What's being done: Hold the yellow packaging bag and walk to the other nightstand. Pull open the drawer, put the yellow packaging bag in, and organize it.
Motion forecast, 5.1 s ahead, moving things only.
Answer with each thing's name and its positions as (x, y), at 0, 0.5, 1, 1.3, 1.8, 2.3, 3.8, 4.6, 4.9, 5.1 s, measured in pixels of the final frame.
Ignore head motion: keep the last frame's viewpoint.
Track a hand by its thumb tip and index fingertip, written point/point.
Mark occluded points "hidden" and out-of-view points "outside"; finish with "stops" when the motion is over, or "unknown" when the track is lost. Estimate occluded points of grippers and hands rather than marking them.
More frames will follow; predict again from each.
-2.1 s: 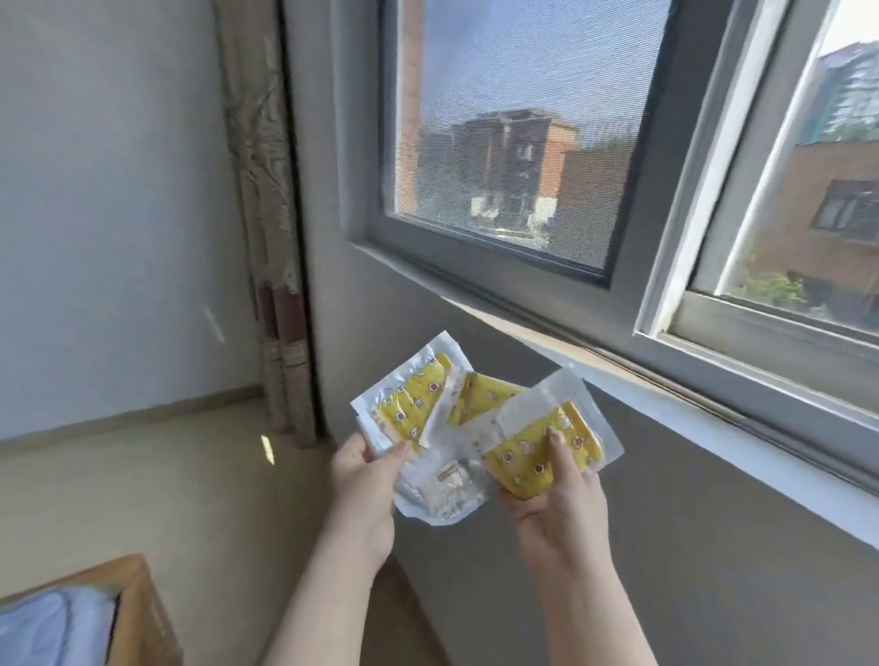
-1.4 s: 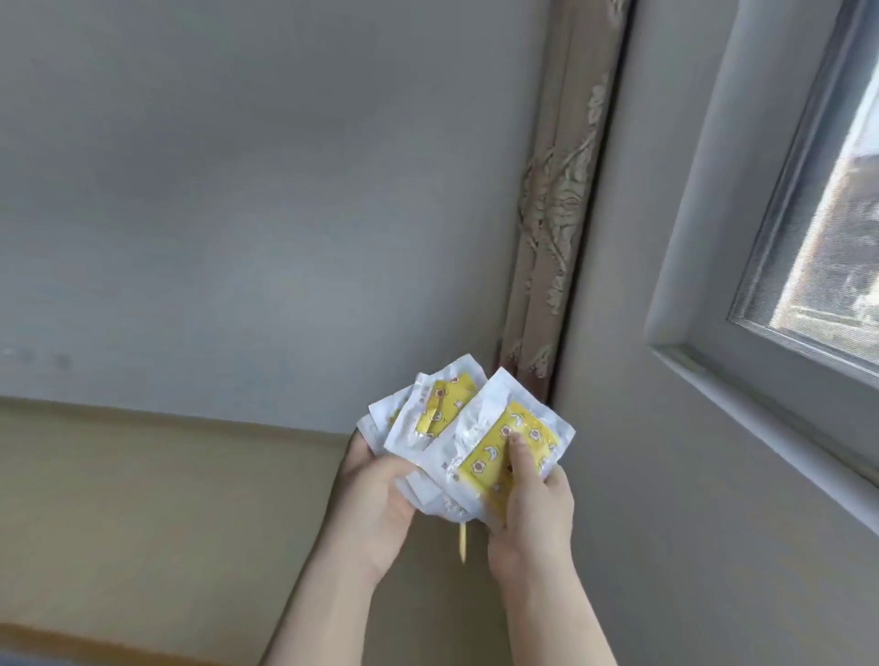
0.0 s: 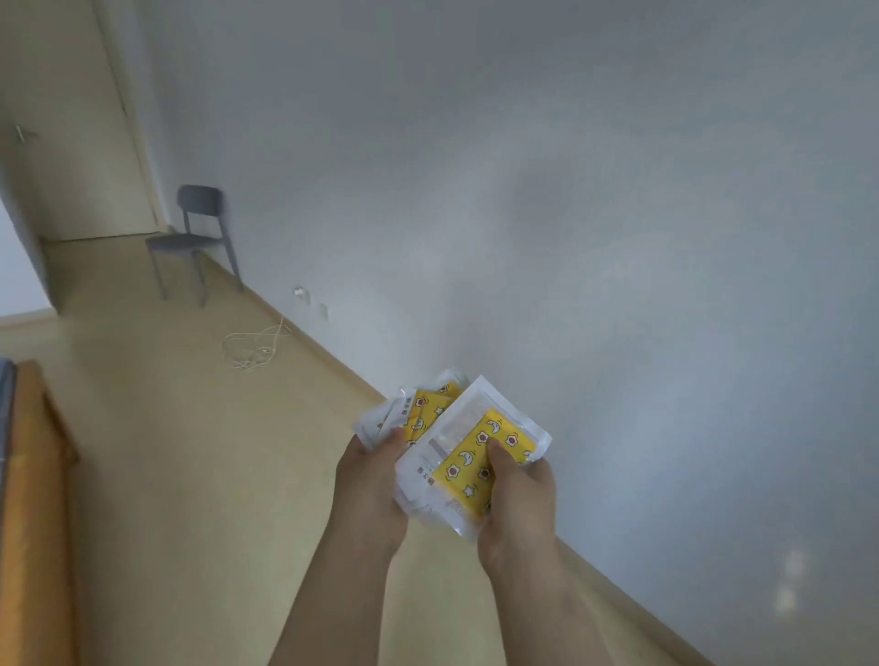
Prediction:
bunch of yellow and white packets: (456, 449) (315, 313) (287, 245) (227, 240) (150, 207) (93, 188) outside outside outside outside
left hand: (429, 429)/(422, 430) (285, 306)/(293, 296) (262, 239)/(269, 232) (206, 236)/(210, 226) (117, 201)/(128, 197) (72, 192)/(72, 185) outside outside outside outside
right hand: (485, 444)/(486, 433) (341, 313)/(342, 303) (304, 246)/(302, 240) (241, 239)/(240, 234) (166, 206)/(164, 202) (106, 182)/(104, 178) outside outside outside outside

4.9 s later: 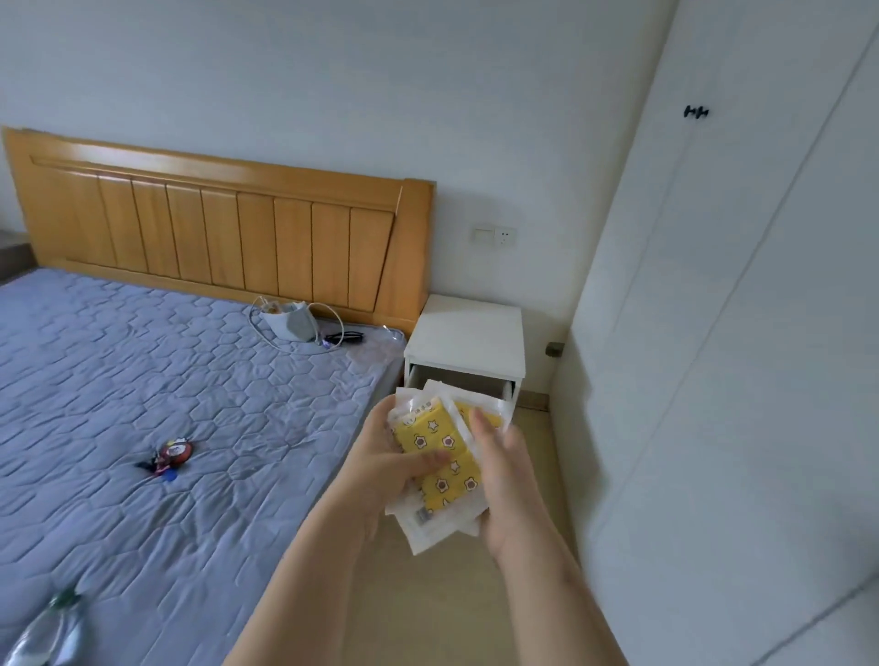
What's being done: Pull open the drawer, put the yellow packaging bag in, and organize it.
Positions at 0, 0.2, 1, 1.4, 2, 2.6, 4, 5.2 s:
bunch of yellow and white packets: (442, 460) (394, 416) (356, 353) (391, 344) (398, 376) (403, 399) (399, 414) (393, 424)
left hand: (450, 461)/(421, 402) (377, 399)/(364, 371) (346, 343)/(349, 340) (379, 340)/(379, 336) (389, 374)/(390, 372) (384, 395)/(380, 395) (400, 409)/(396, 393) (394, 429)/(391, 411)
right hand: (465, 407)/(462, 413) (399, 399)/(409, 392) (359, 344)/(367, 346) (402, 339)/(403, 341) (410, 373)/(410, 372) (418, 397)/(419, 399) (414, 414)/(417, 417) (407, 426)/(406, 421)

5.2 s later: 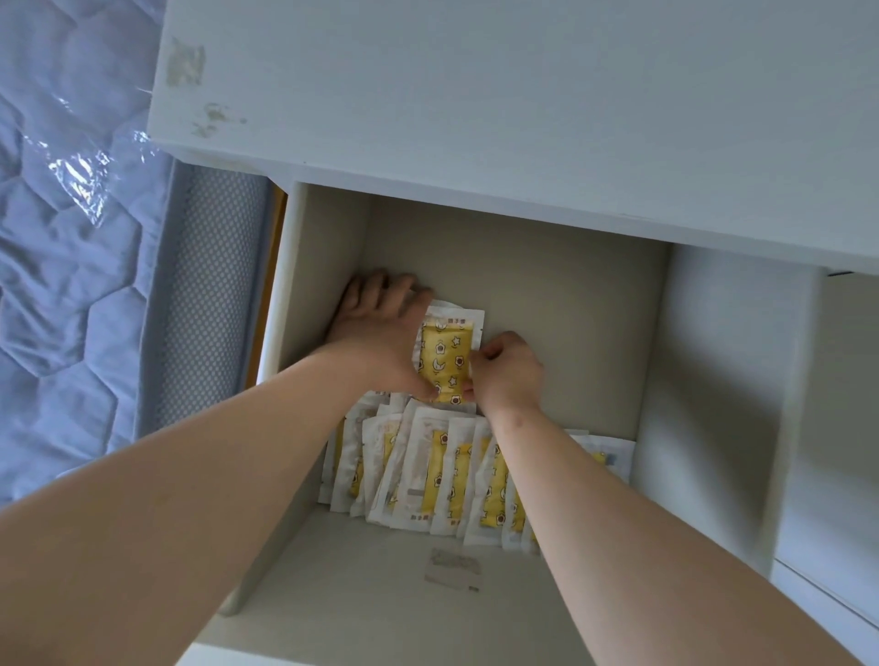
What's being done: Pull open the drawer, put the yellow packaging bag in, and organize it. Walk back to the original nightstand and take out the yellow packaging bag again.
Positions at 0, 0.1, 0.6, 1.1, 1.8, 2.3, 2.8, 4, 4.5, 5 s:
bunch of yellow and white packets: (431, 353) (433, 354) (438, 356) (447, 381) hidden hidden hidden hidden hidden hidden
left hand: (432, 384)/(430, 281) (438, 380)/(436, 280) (446, 379)/(438, 283) (472, 388)/(459, 282) unknown
right hand: (476, 351)/(475, 355) (481, 350)/(478, 354) (463, 357)/(473, 351) (507, 377)/(512, 361) unknown

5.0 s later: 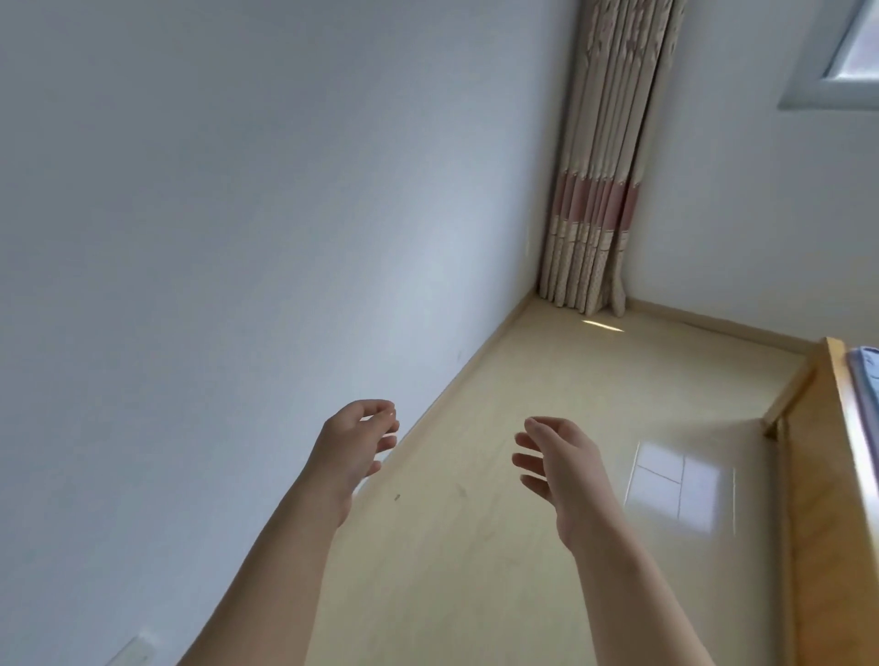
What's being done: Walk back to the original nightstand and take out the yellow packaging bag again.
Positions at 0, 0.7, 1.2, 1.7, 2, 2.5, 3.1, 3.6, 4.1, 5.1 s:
left hand: (391, 407)/(400, 405) (584, 178)/(589, 176) (721, 140)/(726, 138) (824, 127)/(829, 126) (870, 122)/(875, 120) outside outside outside outside outside
right hand: (529, 423)/(522, 421) (637, 194)/(636, 192) (753, 157)/(752, 155) (850, 144)/(850, 142) outside outside outside outside outside outside

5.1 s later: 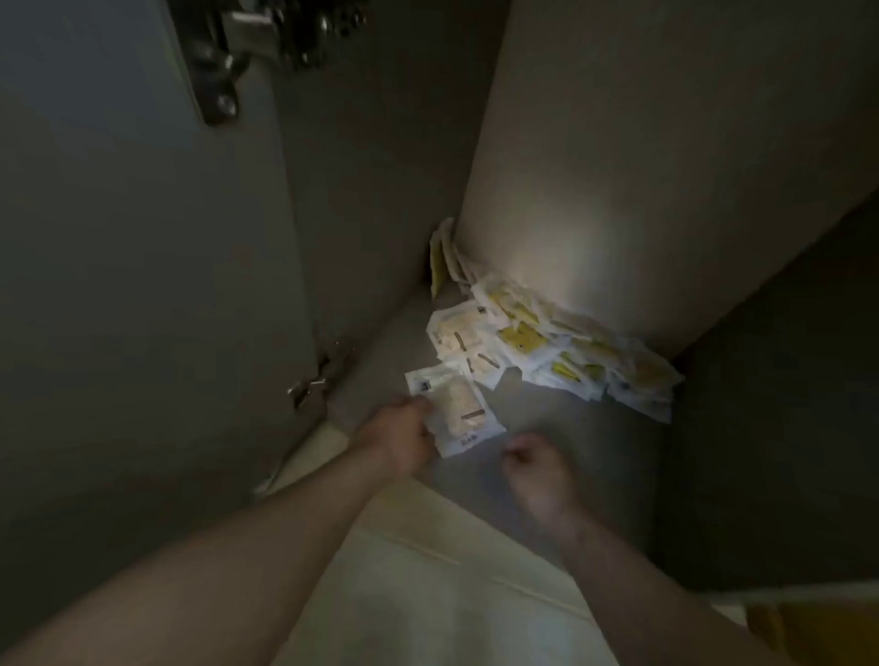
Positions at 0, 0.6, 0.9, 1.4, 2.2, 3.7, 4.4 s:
bunch of yellow and white packets: (459, 406) (459, 407) (449, 405) (470, 436) (439, 435) (414, 435) (429, 443)
left hand: (430, 433)/(428, 404) (466, 443)/(458, 396) (448, 440)/(442, 398) (421, 466)/(432, 445) (372, 432)/(373, 432) (405, 436)/(378, 412) (425, 441)/(419, 427)
right hand: (506, 460)/(499, 451) (513, 366)/(552, 321) (494, 401)/(522, 359) (487, 483)/(497, 476) (476, 497)/(454, 469) (490, 441)/(515, 408) (439, 435)/(469, 410)

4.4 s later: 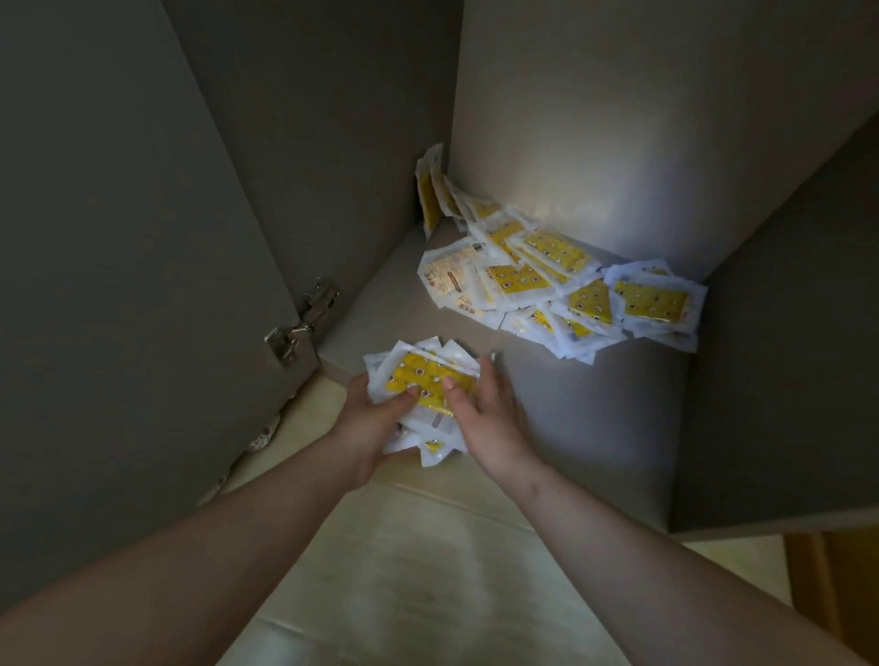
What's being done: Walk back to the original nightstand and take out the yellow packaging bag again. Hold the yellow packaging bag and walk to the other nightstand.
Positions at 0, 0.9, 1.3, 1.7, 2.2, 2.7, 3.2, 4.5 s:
bunch of yellow and white packets: (426, 393) (382, 449) hidden hidden hidden hidden hidden hidden
left hand: (421, 390)/(414, 376) (368, 459)/(368, 444) unknown
right hand: (438, 381)/(477, 352) (395, 439)/(399, 420) unknown

